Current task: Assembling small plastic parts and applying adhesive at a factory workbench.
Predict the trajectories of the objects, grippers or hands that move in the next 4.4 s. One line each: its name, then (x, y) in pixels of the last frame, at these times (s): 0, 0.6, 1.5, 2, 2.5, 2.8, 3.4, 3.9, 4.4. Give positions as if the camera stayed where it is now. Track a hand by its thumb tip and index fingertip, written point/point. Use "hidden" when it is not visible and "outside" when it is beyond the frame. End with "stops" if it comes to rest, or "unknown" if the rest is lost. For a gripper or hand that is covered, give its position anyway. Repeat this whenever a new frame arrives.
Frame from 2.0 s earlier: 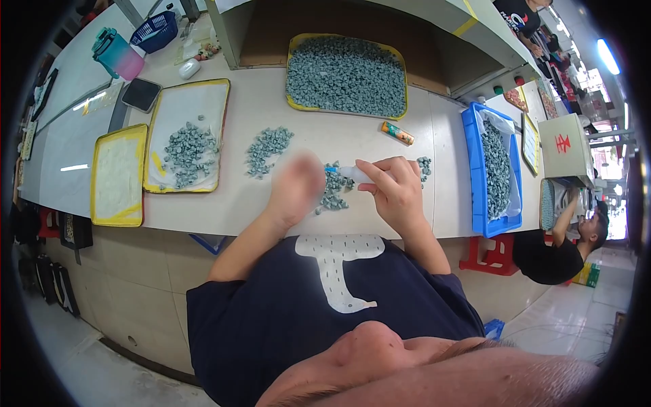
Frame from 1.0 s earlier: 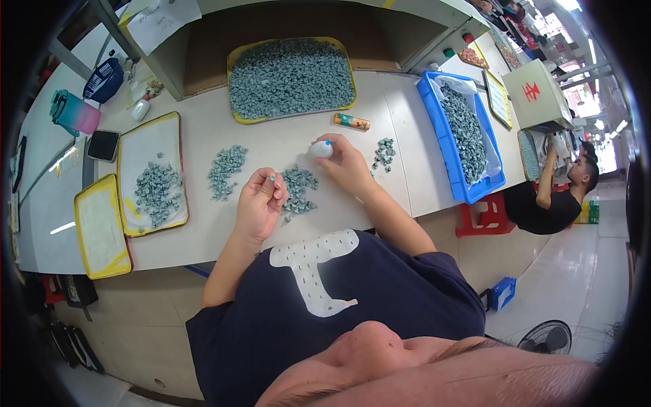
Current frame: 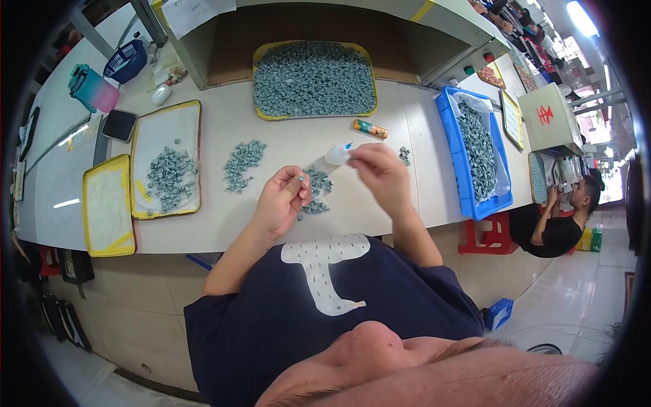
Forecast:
small gray-green plastic base: (301, 178) (304, 182) (304, 182) (307, 184) (313, 185) (319, 188) (320, 195) (305, 188) (280, 195)
small gray-green plastic cap: hidden (311, 179) (308, 179) (311, 183) (316, 184) (322, 187) (321, 192) (307, 186) (284, 194)
left hand: (298, 176)/(300, 176) (298, 178)/(300, 180) (298, 185)/(299, 179) (301, 189)/(300, 182) (306, 193)/(305, 186) (312, 193)/(312, 187) (311, 204)/(318, 196) (299, 195)/(300, 190) (274, 202)/(273, 194)
right hand: (356, 164)/(352, 154) (316, 184)/(315, 175) (315, 185)/(313, 179) (315, 188)/(318, 183) (322, 192)/(323, 187) (326, 193)/(327, 190) (322, 198)/(321, 188) (312, 194)/(308, 184) (286, 201)/(282, 189)

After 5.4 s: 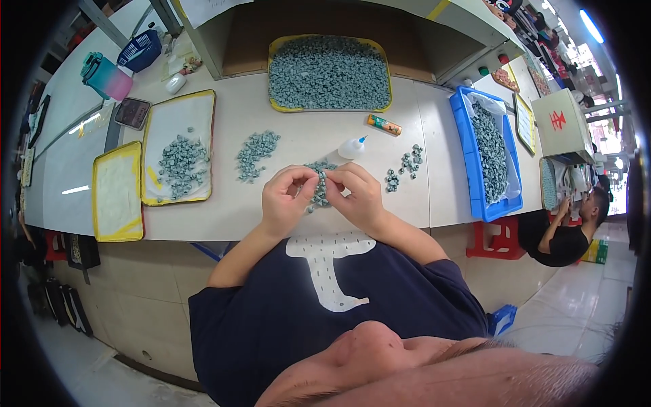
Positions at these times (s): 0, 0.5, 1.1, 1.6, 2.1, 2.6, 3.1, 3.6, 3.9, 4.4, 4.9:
white glue bottle with blue nozzle: (351, 149) (351, 149) (355, 156) (347, 166) (342, 169) (342, 169) (350, 151) stops
small gray-green plastic base: hidden hidden (311, 170) (294, 166) (290, 168) (291, 169) (315, 168) (323, 170) (323, 171) stops
small gray-green plastic cap: hidden hidden hidden hidden hidden hidden hidden hidden (403, 168) (376, 166) (325, 174)
left hand: (314, 181)/(313, 177) (285, 176)/(285, 168) (305, 170)/(311, 168) (290, 165)/(293, 163) (287, 165)/(288, 165) (287, 167)/(290, 165) (312, 168)/(314, 165) (319, 169)/(322, 166) (318, 170)/(322, 168) (314, 174)/(318, 172) (311, 174)/(317, 170)
right hand: (328, 181)/(325, 172) (351, 176)/(359, 171) (340, 167)/(350, 143) (339, 179)/(341, 154) (330, 181)/(330, 157) (333, 181)/(334, 157) (351, 159)/(359, 143) (410, 162)/(411, 160) (404, 168)/(408, 166) (378, 169)/(382, 159) (332, 178)/(329, 167)

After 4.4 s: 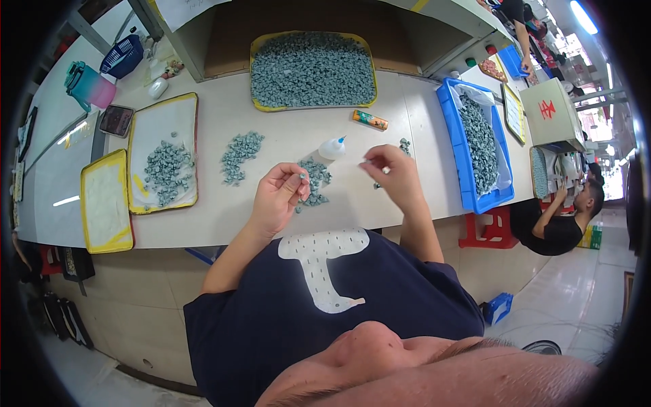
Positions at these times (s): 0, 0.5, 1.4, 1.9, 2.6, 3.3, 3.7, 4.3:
white glue bottle with blue nozzle: (332, 150) (332, 150) (332, 150) (332, 150) (332, 150) (336, 149) (342, 153) (345, 159)
small gray-green plastic base: (302, 176) (303, 176) (300, 178) (310, 181) (315, 184) hidden hidden hidden
small gray-green plastic cap: (362, 164) (308, 175) (304, 177) (313, 179) (317, 182) hidden hidden hidden
left hand: (296, 175)/(301, 173) (293, 175)/(299, 171) (293, 182)/(294, 174) (303, 185)/(303, 178) (309, 191)/(313, 185) (247, 175)/(246, 167) (249, 179)/(250, 170) (262, 165)/(258, 160)
right hand: (364, 166)/(369, 156) (315, 179)/(312, 167) (308, 183)/(310, 178) (316, 186)/(320, 184) (322, 189)/(320, 183) (341, 159)/(348, 139) (337, 163)/(344, 146) (339, 167)/(345, 146)

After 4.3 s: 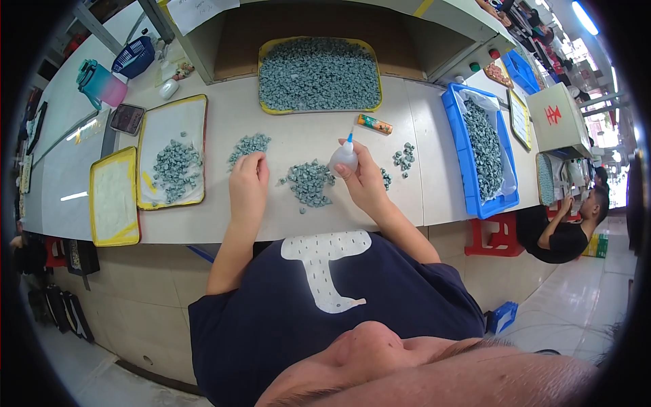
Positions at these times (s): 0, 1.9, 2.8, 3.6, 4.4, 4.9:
white glue bottle with blue nozzle: (344, 159) (320, 170) (336, 147) stops
small gray-green plastic cap: hidden hidden hidden (335, 160) (318, 166) (317, 176)
right hand: (336, 165)/(342, 145) (321, 182)/(324, 158) (366, 156)/(370, 143) (342, 165)/(339, 155) (325, 176)/(324, 169) (319, 182)/(322, 179)

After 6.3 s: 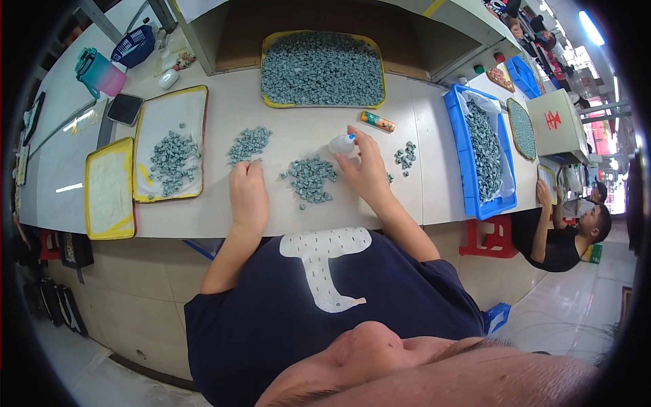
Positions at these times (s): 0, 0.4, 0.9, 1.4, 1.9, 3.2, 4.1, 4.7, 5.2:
white glue bottle with blue nozzle: (343, 146) (354, 156) (358, 156) (347, 163) (344, 163) (354, 143) stops
small gray-green plastic base: hidden (308, 164) (314, 165) (301, 166) (300, 167) hidden (320, 178) (314, 172) (305, 170)
small gray-green plastic cap: hidden hidden hidden hidden hidden hidden (325, 176) (321, 171) (308, 168)
left hand: (258, 172)/(257, 164) (299, 165)/(304, 161) (308, 169)/(305, 149) (295, 170)/(287, 151) (293, 171)/(288, 153) unknown
right hand: (344, 150)/(352, 129) (355, 153)/(351, 135) (346, 168)/(354, 140) (347, 169)/(344, 150) (345, 168)/(339, 150) (385, 170)/(385, 163) (332, 180)/(328, 171) (324, 174)/(323, 166) (314, 180)/(308, 169)

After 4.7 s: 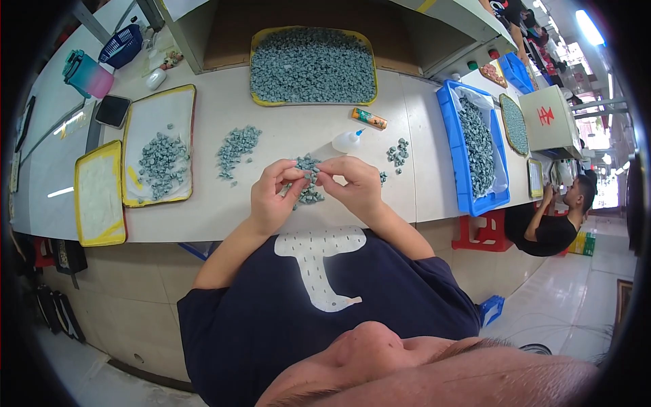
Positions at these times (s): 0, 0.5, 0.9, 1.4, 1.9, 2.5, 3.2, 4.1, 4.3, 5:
small gray-green plastic base: (308, 176) (299, 173) (301, 178) (314, 179) (324, 188) (322, 192) (319, 191) hidden hidden hidden
small gray-green plastic cap: (315, 175) (302, 172) (304, 177) (317, 177) (326, 185) (324, 190) (322, 189) hidden hidden hidden
left hand: (303, 181)/(293, 160) (296, 180)/(288, 160) (296, 182)/(293, 166) (305, 184)/(304, 176) (309, 196)/(317, 187) (308, 203)/(316, 195) (309, 199)/(313, 193) (306, 195)/(306, 185) (306, 195)/(306, 187) (299, 184)/(297, 182)
right hand: (319, 177)/(318, 169) (308, 184)/(303, 174) (308, 183)/(309, 179) (318, 180)/(324, 178) (325, 190)/(327, 185) (323, 197)/(322, 189) (333, 197)/(328, 189) (333, 188)/(326, 179) (330, 188)/(324, 180) (329, 183)/(326, 174)

